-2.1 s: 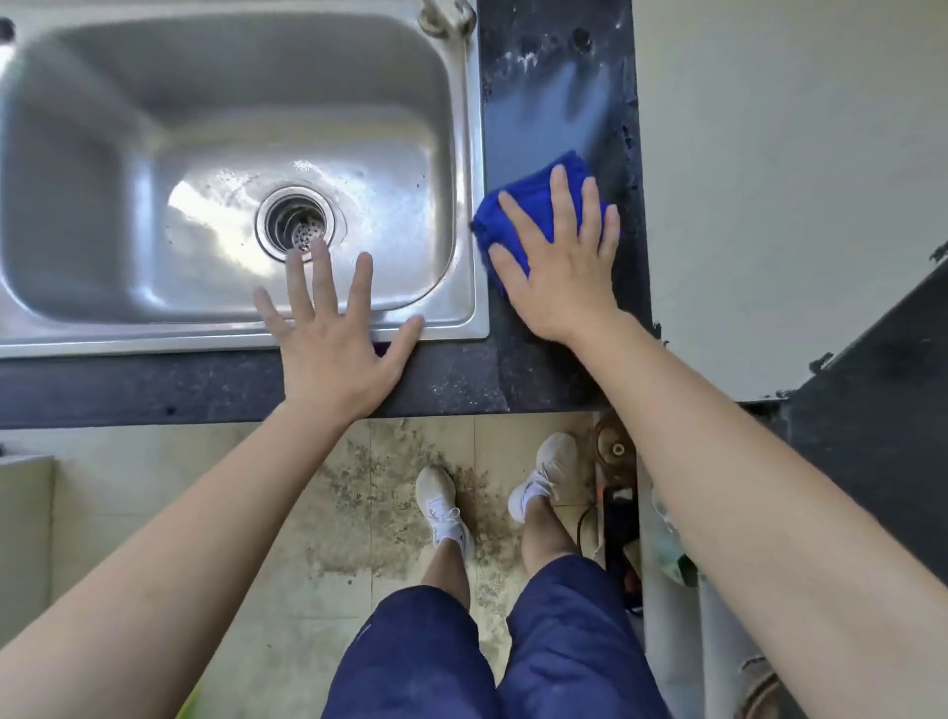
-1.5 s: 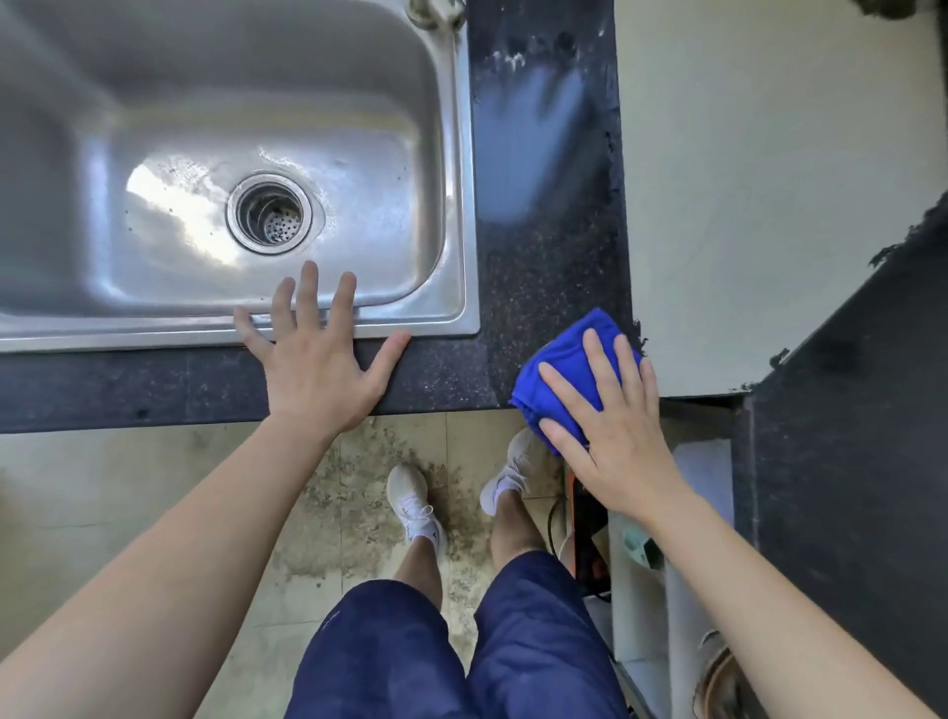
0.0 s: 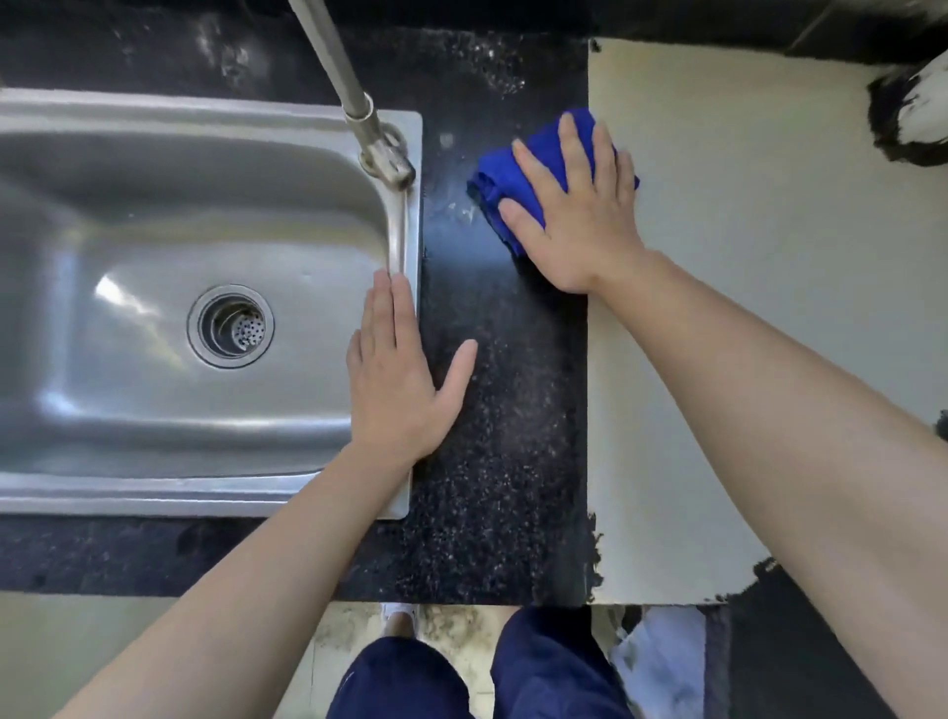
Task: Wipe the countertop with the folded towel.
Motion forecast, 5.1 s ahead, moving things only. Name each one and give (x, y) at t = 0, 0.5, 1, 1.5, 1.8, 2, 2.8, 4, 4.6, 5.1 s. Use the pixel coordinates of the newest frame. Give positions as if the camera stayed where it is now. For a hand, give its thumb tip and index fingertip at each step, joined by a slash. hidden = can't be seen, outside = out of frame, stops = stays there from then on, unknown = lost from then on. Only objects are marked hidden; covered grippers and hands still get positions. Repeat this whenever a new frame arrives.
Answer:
blue towel: (542, 178) (470, 268) (466, 176) (468, 134) (479, 211) (467, 144) (497, 289) (510, 79) (367, 57) (551, 91)
left hand: (464, 341)/(393, 281) (482, 357)/(393, 281) (495, 363)/(391, 278) (501, 364)/(395, 274) (500, 367)/(394, 274) (498, 365)/(392, 274) (452, 329)/(393, 278) (495, 280)/(398, 209) (495, 277)/(400, 204) (467, 268)/(399, 208)
right hand: (510, 200)/(527, 143) (456, 320)/(440, 263) (438, 220)/(435, 165) (434, 166)/(430, 121) (449, 247)/(441, 226) (429, 171)/(425, 143) (467, 349)/(451, 297) (502, 109)/(488, 73) (361, 82)/(337, 51) (519, 110)/(520, 82)

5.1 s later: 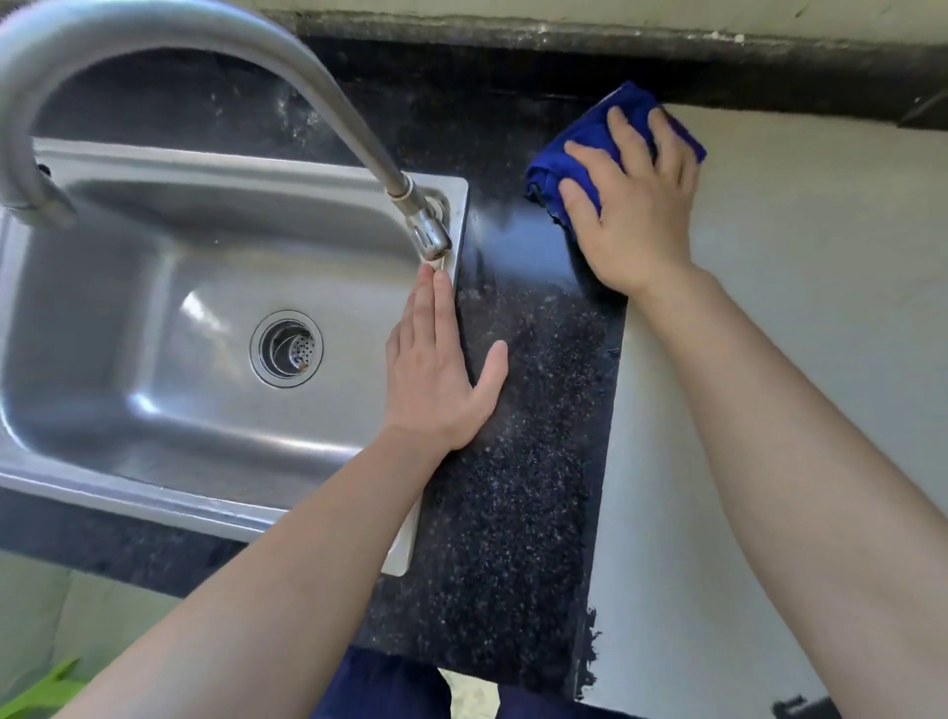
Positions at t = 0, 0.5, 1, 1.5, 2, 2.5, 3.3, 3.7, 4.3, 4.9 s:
blue towel: (610, 160) (504, 389) (280, 207) (294, 105) (381, 113) (233, 102) (280, 104) (114, 107) (175, 96) (140, 101)
left hand: (495, 340)/(437, 273) (352, 366)/(365, 316) (161, 219)/(130, 144) (196, 240)/(164, 152) (185, 239)/(170, 153) (57, 258)/(34, 180) (29, 269)/(10, 196) (27, 268)/(6, 195) (32, 266)/(8, 194) outside
right hand: (572, 181)/(580, 146) (467, 416)/(489, 383) (268, 235)/(292, 207) (243, 122)/(283, 87) (332, 142)/(392, 107) (195, 124)/(234, 82) (243, 115)/(297, 92) (85, 131)/(127, 102) (135, 110)/(189, 83) (106, 123)/(153, 85)

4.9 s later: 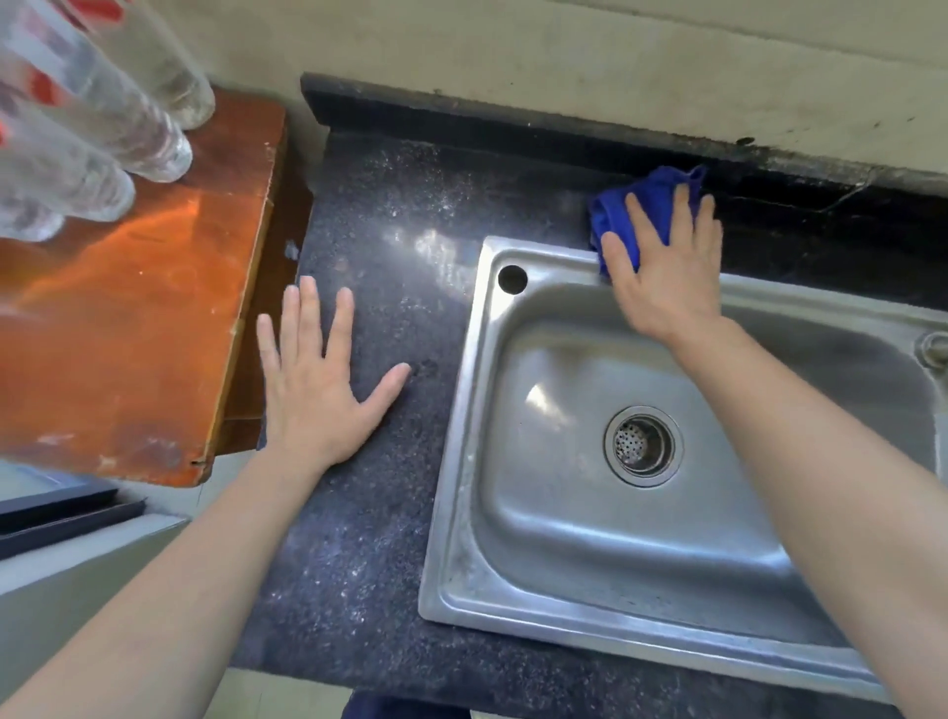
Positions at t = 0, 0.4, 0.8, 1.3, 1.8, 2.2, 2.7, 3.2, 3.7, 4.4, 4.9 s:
blue towel: (647, 218) (375, 174) (373, 172) (391, 172) (574, 205) (505, 208) (387, 399) (307, 250) (398, 190) (410, 266) (315, 413)
left hand: (401, 363)/(341, 290) (391, 368)/(333, 299) (386, 366)/(330, 299) (391, 368)/(331, 298) (389, 367)/(329, 297) (392, 366)/(335, 293) (235, 379)/(197, 320) (219, 374)/(196, 318) (223, 371)/(200, 315) (240, 372)/(198, 311) (225, 371)/(196, 315)
right hand: (614, 237)/(636, 200) (364, 212)/(367, 167) (376, 214)/(378, 175) (380, 213)/(397, 178) (563, 230)/(577, 197) (482, 225)/(500, 189) (381, 446)/(377, 392) (287, 303)/(297, 260) (371, 209)/(392, 166) (377, 294)/(413, 244) (279, 458)/(308, 401)

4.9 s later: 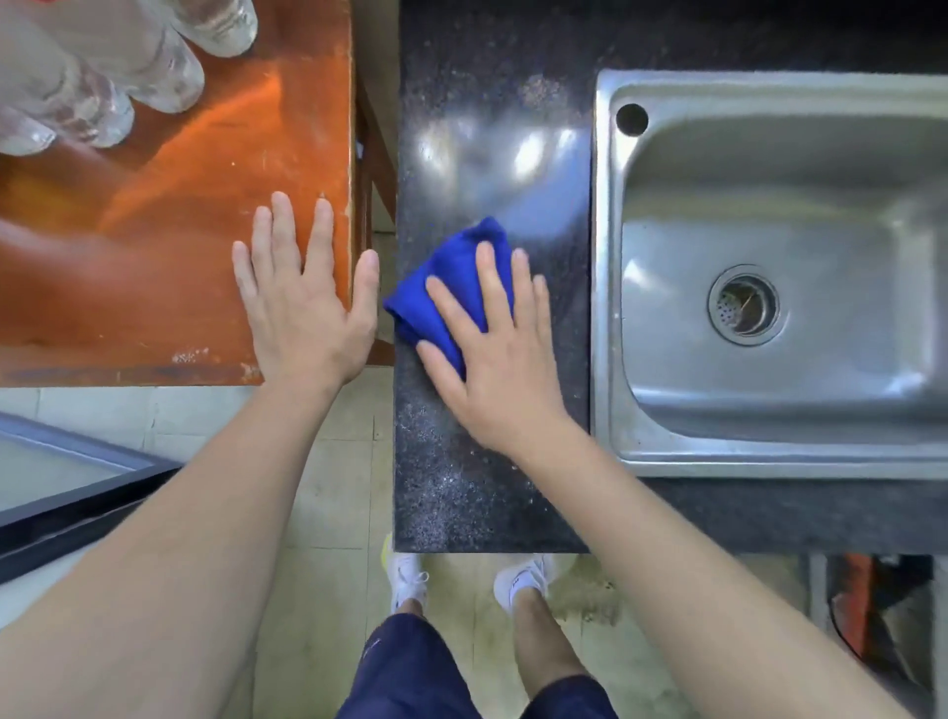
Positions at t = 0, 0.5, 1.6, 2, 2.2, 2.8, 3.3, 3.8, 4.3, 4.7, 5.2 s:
blue towel: (456, 292) (450, 138) (523, 463) (428, 408) (437, 510) (456, 388) (500, 343) (654, 527) (588, 519) (829, 514) outside
left hand: (363, 254)/(313, 200) (361, 250)/(316, 195) (423, 286)/(323, 193) (416, 281)/(320, 194) (416, 283)/(322, 195) (401, 270)/(319, 194) (397, 262)/(320, 192) (409, 297)/(352, 222) (464, 413)/(445, 349) (588, 455)/(565, 376) (786, 477)/(741, 393)
right hand: (430, 343)/(443, 283) (409, 187)/(430, 134) (481, 484)/(521, 430) (390, 448)/(417, 392) (403, 556)/(422, 491) (421, 427)/(450, 371) (452, 372)/(494, 317) (619, 558)/(653, 503) (539, 543)/(581, 491) (797, 521)/(848, 488) outside

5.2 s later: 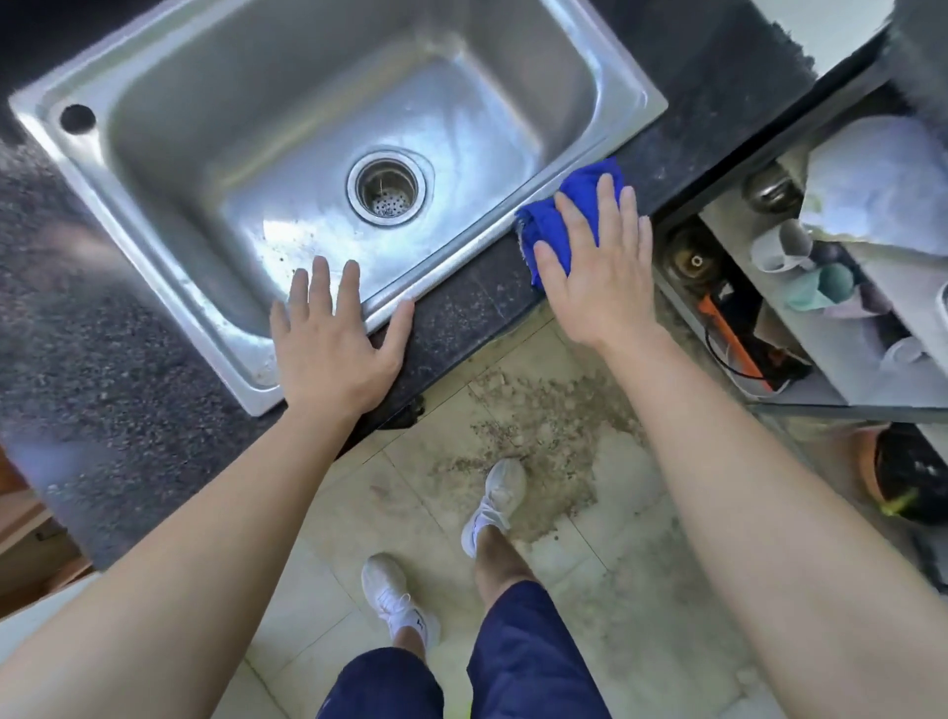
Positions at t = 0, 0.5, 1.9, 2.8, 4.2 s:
blue towel: (570, 219) (620, 165) (250, 458) outside (384, 389)
left hand: (402, 303)/(347, 266) (405, 299)/(345, 267) outside outside (138, 310)/(64, 281)
right hand: (548, 245)/(570, 196) (600, 192)/(618, 166) (214, 501)/(249, 431) outside (373, 428)/(377, 371)

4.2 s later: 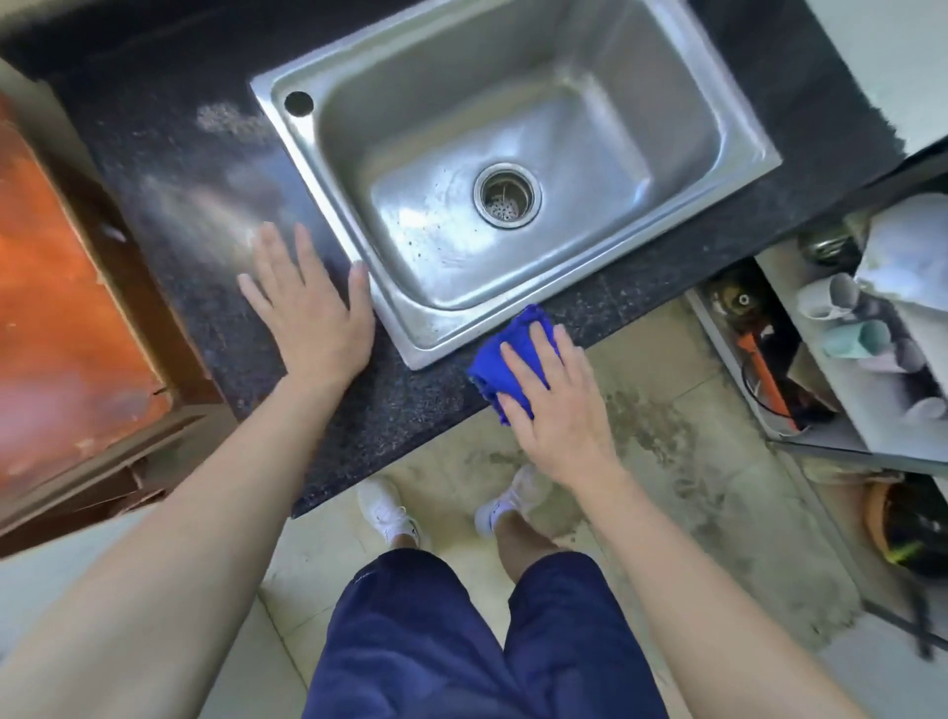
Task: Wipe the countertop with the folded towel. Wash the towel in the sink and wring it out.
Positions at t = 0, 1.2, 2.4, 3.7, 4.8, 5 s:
blue towel: (518, 363) (723, 219) (762, 100) (756, 55) outside outside
left hand: (351, 267)/(293, 234) (549, 268)/(494, 249) (577, 240)/(505, 228) (676, 167)/(612, 160) outside outside
right hand: (506, 394)/(512, 348) (695, 232)/(724, 199) (740, 116)/(756, 81) (742, 84)/(732, 54) outside outside

